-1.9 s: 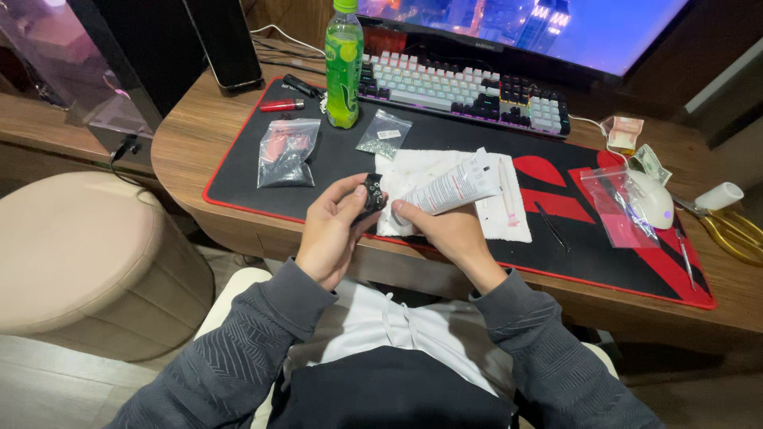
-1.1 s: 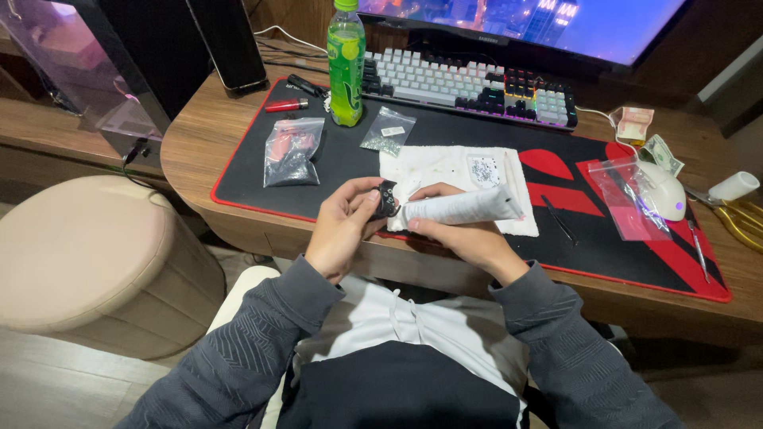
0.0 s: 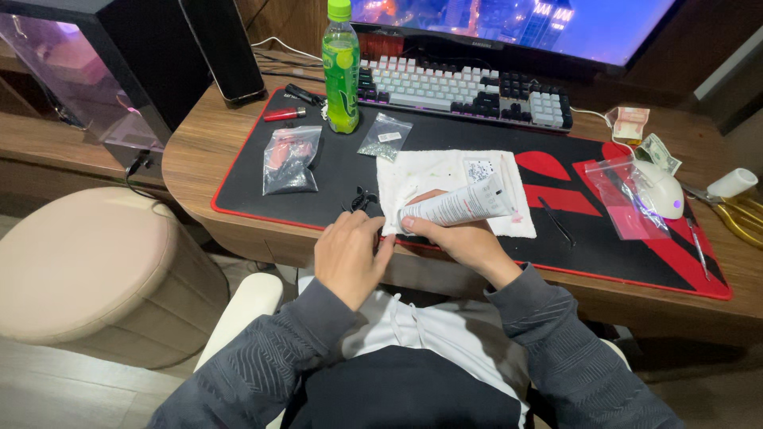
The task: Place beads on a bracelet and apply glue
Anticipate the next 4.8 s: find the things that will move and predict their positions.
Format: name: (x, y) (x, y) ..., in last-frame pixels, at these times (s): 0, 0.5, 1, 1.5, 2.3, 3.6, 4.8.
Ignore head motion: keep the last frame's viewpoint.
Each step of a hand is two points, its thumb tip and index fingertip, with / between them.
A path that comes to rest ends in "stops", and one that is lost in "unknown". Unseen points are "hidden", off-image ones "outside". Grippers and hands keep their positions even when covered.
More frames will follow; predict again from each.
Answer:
black hair claw clip with rhinestones: (361, 200) (361, 200) (361, 200) (361, 200) (362, 201) (626, 249) (640, 268)
white glue tube: (458, 204) (457, 204) (474, 198) (488, 195) (523, 176) outside outside
left hand: (391, 242)/(381, 228) (390, 233)/(387, 225) (389, 229)/(388, 224) (382, 226)/(378, 209) (365, 227)/(373, 191) (573, 295)/(566, 178) (577, 331)/(579, 205)
right hand: (404, 221)/(407, 207) (403, 219)/(407, 217) (421, 207)/(427, 228) (440, 196)/(437, 211) (534, 156)/(482, 167) outside/(759, 226) outside/(736, 247)

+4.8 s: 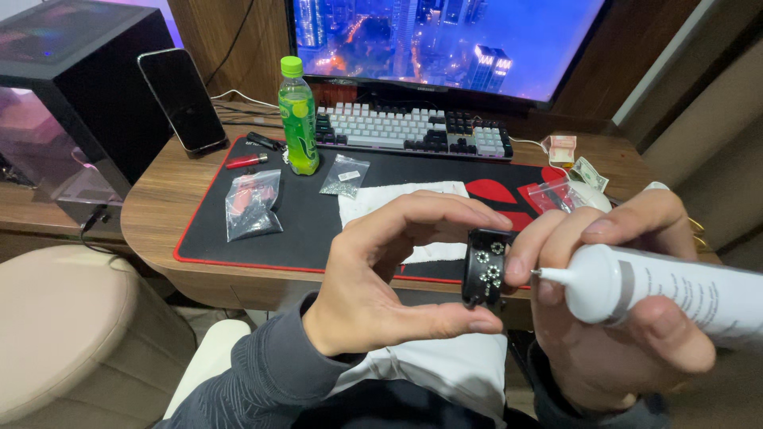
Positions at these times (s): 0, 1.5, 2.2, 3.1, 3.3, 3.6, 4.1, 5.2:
black hair claw clip with rhinestones: (485, 267) (478, 252) (475, 252) (472, 253) stops
white glue tube: (674, 293) (654, 293) (642, 311) (635, 306) (634, 307) (632, 305) (632, 300) (631, 295)
left hand: (494, 331)/(484, 224) (489, 297)/(473, 215) (486, 289)/(474, 218) (487, 295)/(474, 219) stops
right hand: (645, 312)/(600, 248) (584, 296)/(573, 241) (553, 301)/(570, 241) (543, 294)/(560, 239) (543, 294)/(561, 242) (545, 292)/(558, 241) (550, 290)/(559, 238) (554, 288)/(564, 235)

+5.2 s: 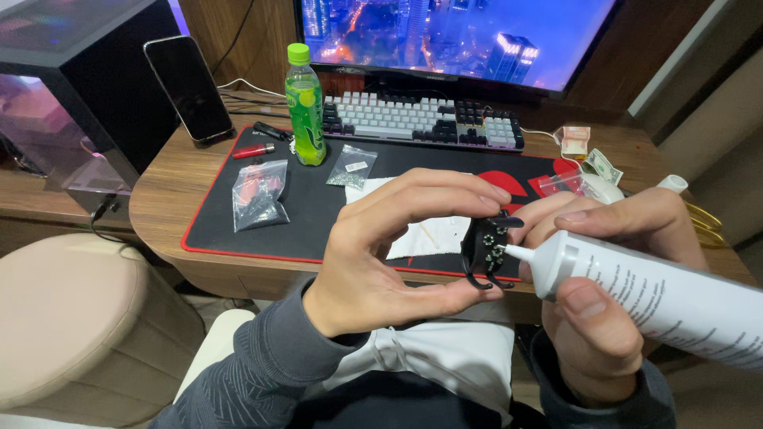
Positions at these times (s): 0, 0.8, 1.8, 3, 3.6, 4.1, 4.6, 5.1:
right hand: (572, 285)/(584, 229) (573, 280)/(586, 225) (567, 281)/(579, 232) (588, 271)/(589, 223) (585, 271)/(586, 224) (578, 270)/(584, 223) (579, 272)/(585, 225) (570, 278)/(580, 227)

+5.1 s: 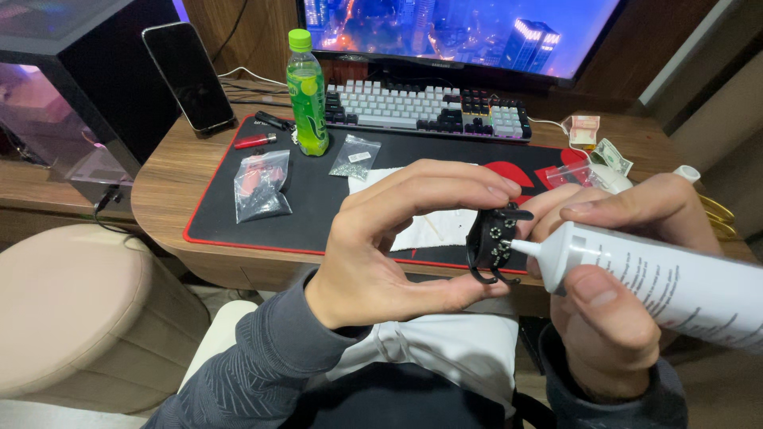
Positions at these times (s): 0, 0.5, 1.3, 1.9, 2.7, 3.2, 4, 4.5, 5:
right hand: (581, 273)/(592, 220) (579, 273)/(591, 223) (579, 275)/(592, 225) (576, 273)/(588, 224) (577, 274)/(588, 226) (577, 277)/(586, 225) (572, 274)/(585, 225) (577, 277)/(585, 227) (603, 270)/(588, 221)

